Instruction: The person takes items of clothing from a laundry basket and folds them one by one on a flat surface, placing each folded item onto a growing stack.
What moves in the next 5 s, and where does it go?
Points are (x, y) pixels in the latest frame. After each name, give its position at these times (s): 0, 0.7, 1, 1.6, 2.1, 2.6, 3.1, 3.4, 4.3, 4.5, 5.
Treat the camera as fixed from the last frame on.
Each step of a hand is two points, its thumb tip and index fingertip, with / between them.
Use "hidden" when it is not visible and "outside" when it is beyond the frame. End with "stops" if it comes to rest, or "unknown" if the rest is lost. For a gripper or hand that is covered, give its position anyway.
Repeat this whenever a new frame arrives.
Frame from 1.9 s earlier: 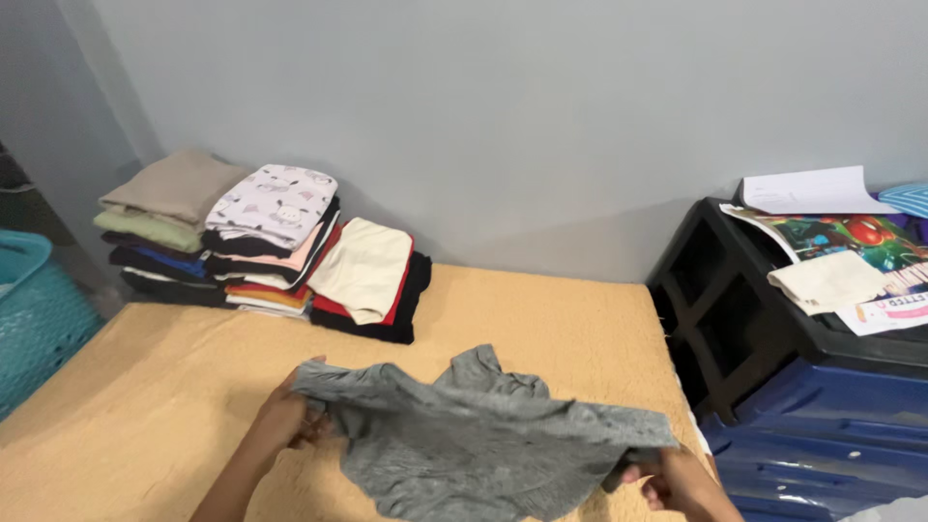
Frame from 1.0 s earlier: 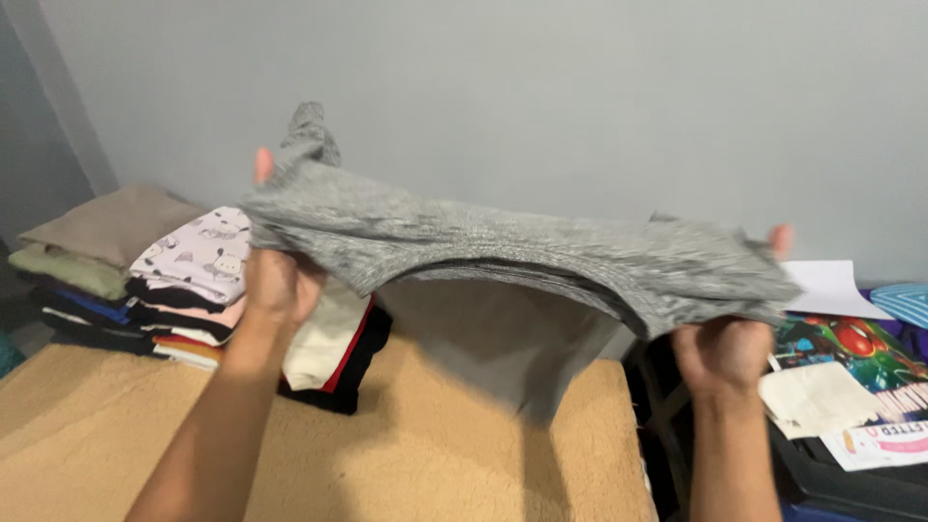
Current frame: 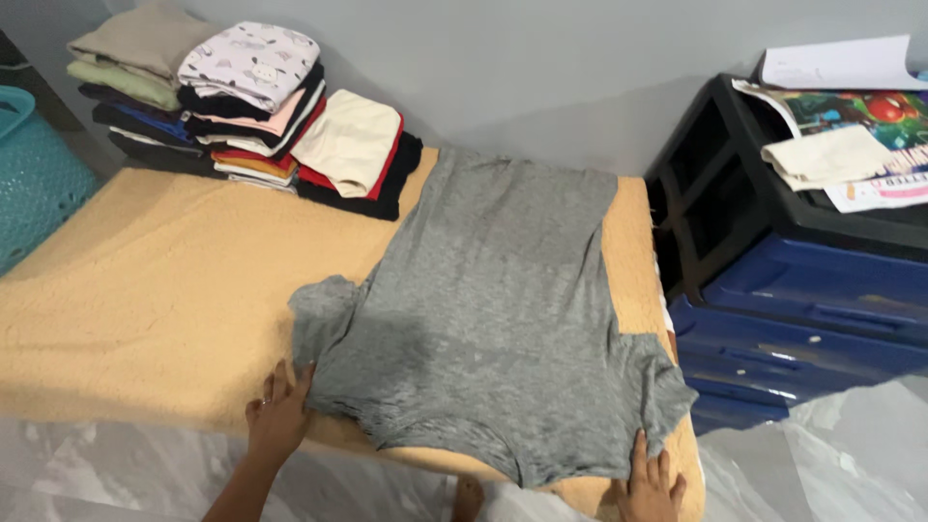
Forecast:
gray heathered T-shirt: (493, 312) (499, 311) (501, 314) (499, 314) (489, 315) (483, 313) (470, 311) (469, 314) (484, 318) (496, 319) (497, 324)
left hand: (306, 411)/(309, 367) (498, 442)/(495, 415) (527, 458)/(509, 427) (489, 446)/(481, 433) (298, 377)/(301, 372) (304, 328)/(292, 318) (314, 301)/(310, 297) (257, 308)/(257, 309) (375, 355)/(384, 339) (342, 376)/(363, 355) (326, 384)/(350, 370)
right hand: (610, 477)/(642, 426) (678, 405)/(699, 398) (675, 392)/(689, 395) (715, 380)/(727, 382) (534, 413)/(542, 397) (385, 476)/(383, 411) (373, 449)/(372, 433) (369, 463)/(367, 456) (643, 451)/(626, 426) (662, 470)/(644, 434) (645, 447)/(622, 416)

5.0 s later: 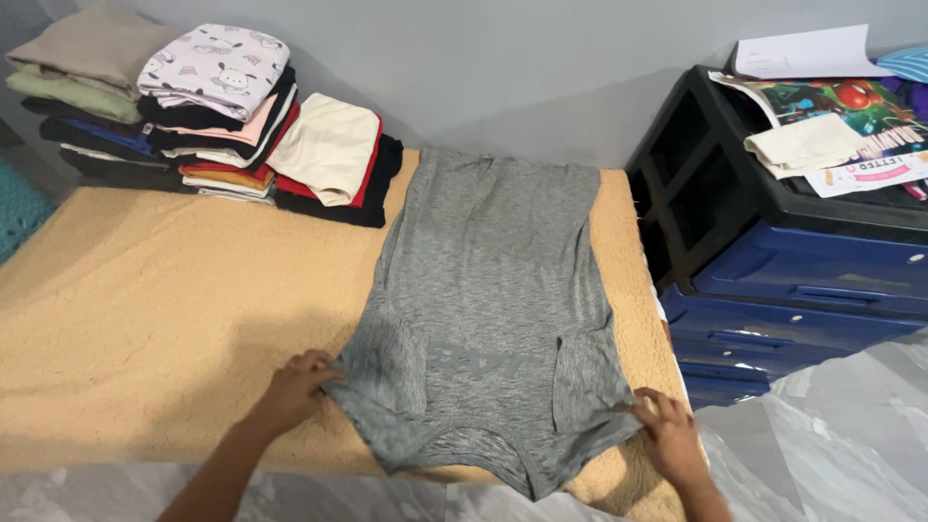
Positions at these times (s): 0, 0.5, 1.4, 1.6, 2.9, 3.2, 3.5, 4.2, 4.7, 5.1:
gray heathered T-shirt: (490, 322) (477, 324) (487, 295) (489, 288) (466, 307) (485, 285) (489, 280) (488, 281) (433, 213) (389, 338)
left hand: (319, 395)/(343, 379) (274, 373)/(300, 360) (363, 262)/(375, 281) (375, 293)/(373, 310) (310, 303)/(312, 296) (368, 220)/(364, 222) (399, 201)/(387, 204) (419, 221)/(412, 208) (280, 210)/(282, 195) (222, 382)/(245, 376)
right hand: (639, 431)/(616, 403) (681, 467)/(654, 434) (632, 332)/(610, 349) (597, 349)/(598, 371) (639, 397)/(639, 390) (639, 288)/(638, 289) (615, 264)/(616, 269) (585, 268)/(599, 284) (575, 256)/(576, 248) (529, 405)/(518, 389)

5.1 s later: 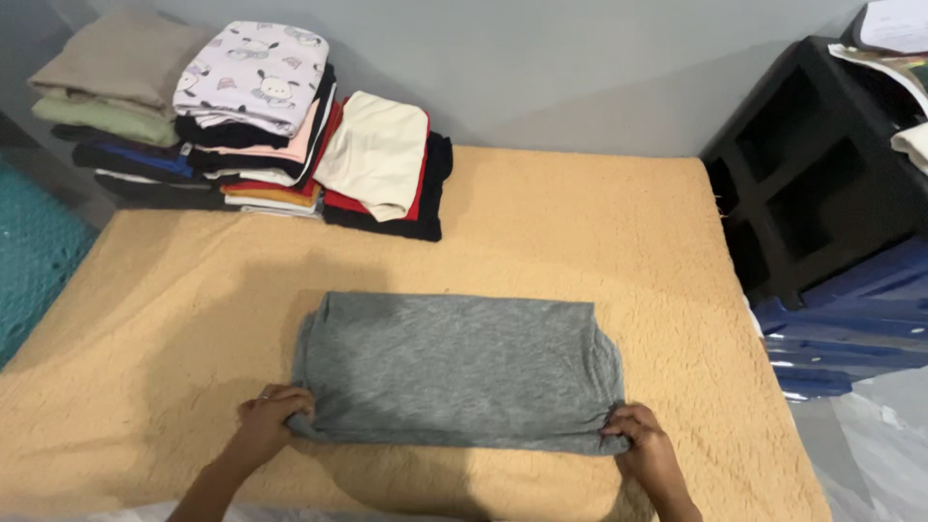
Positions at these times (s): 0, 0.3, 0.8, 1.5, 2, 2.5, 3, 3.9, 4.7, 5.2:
gray heathered T-shirt: (460, 371) (462, 378) (449, 372) (400, 372) (406, 372) (380, 366) (307, 383) (289, 351) (366, 97) (379, 148)
left hand: (286, 427)/(308, 419) (318, 406)/(328, 404) (415, 400)/(427, 365) (393, 360)/(409, 373) (410, 386)/(406, 358) (359, 356)/(385, 360) (291, 405)/(292, 395) (294, 355)/(311, 350) (354, 126)/(355, 113) (354, 216)/(354, 208)
right hand: (620, 444)/(607, 426) (624, 404)/(639, 395) (581, 390)/(618, 377) (412, 409)/(438, 355) (485, 386)/(502, 369) (428, 349)/(437, 317) (349, 402)/(380, 375) (367, 356)/(333, 373) (453, 278)/(438, 283) (423, 270)/(409, 274)

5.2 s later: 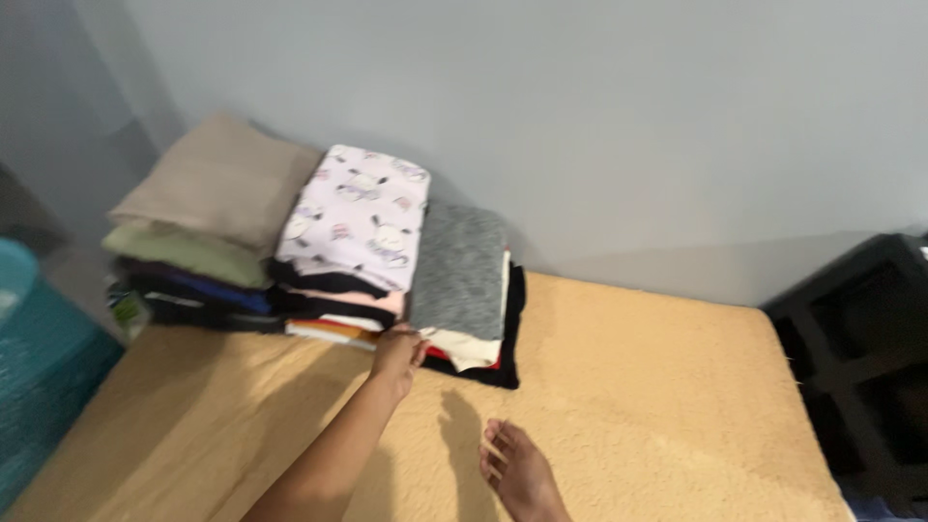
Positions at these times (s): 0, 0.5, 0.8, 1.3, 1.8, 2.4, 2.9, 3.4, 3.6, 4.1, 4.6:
mint green floral garment: outside outside outside outside outside outside outside (85, 458) (227, 453) (467, 487) (461, 521)
left hand: (418, 335)/(416, 325) (304, 368)/(311, 358) (145, 369)/(154, 357) outside outside outside outside (94, 467)/(87, 394) (146, 420)/(132, 384) (348, 401)/(368, 396) (372, 404)/(412, 398)
right hand: (509, 426)/(492, 427) (401, 393)/(386, 391) (259, 380)/(247, 382) (89, 350)/(75, 355) (43, 344)/(36, 350) outside outside (324, 382)/(285, 345) (477, 406)/(437, 360) (672, 423)/(667, 405) outside/(403, 504)

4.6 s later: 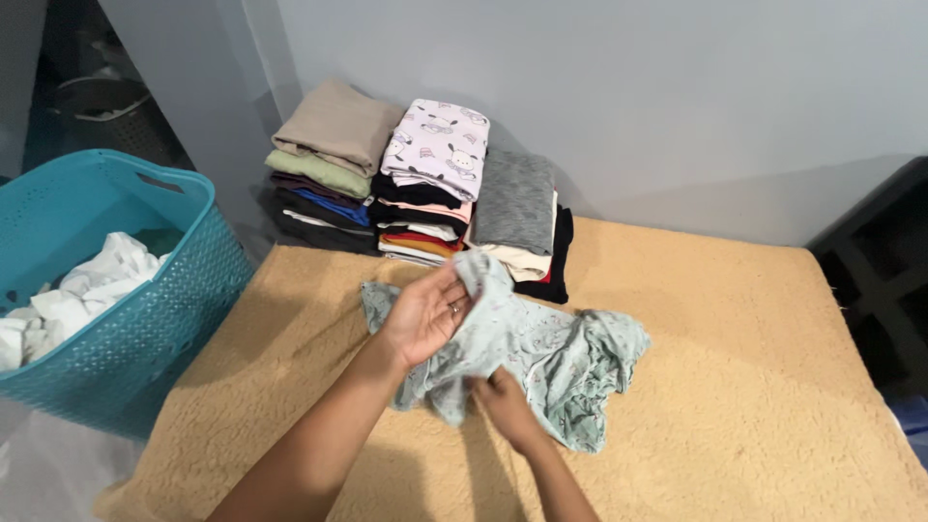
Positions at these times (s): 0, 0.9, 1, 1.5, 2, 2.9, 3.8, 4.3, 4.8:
mint green floral garment: (515, 345) (485, 372) (483, 389) (425, 436) (454, 406) (594, 466) (537, 490) (549, 493) (519, 468)
left hand: (448, 260)/(475, 268) (389, 354)/(408, 382) (376, 359)/(396, 392) (225, 337)/(288, 332) (276, 322)/(258, 311) (509, 359)/(511, 346) (433, 374)/(436, 366) (510, 410)/(525, 389) (413, 357)/(403, 310)
right hand: (470, 379)/(465, 369) (442, 379)/(441, 346) (475, 378)/(475, 347) (523, 462)/(513, 451) (592, 391)/(591, 348) (674, 435)/(690, 373) (590, 400)/(575, 374) (575, 452)/(600, 421) (647, 415)/(618, 406)

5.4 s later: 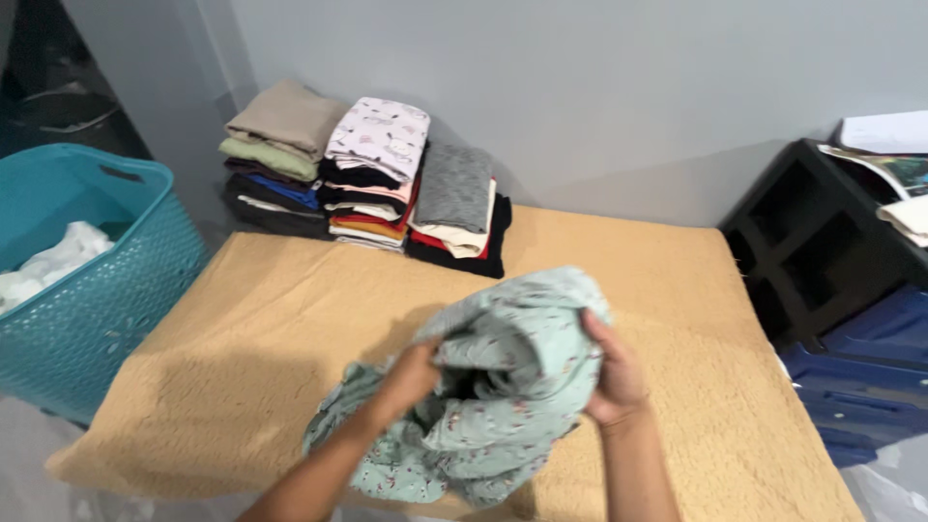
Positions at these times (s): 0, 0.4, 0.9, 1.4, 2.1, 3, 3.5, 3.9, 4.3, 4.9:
mint green floral garment: (486, 380) (498, 371) (484, 400) (516, 405) (552, 348) (558, 372) (536, 380) (541, 378) (531, 381) (534, 381)
left hand: (436, 370)/(454, 334) (413, 277)/(425, 281) (456, 299)/(460, 307) (515, 393)/(504, 368) (433, 347)/(443, 336) (511, 345)/(509, 354) (396, 288)/(395, 282) (518, 424)/(512, 397) (482, 458)/(481, 456) (515, 414)/(486, 377)
right hand: (587, 313)/(552, 301) (665, 316)/(672, 328) (513, 372)/(519, 352) (571, 276)/(551, 285) (745, 357)/(715, 343) (589, 432)/(591, 410) (721, 450)/(709, 432) (589, 446)/(597, 433) (572, 386)/(575, 379) (616, 339)/(604, 348)

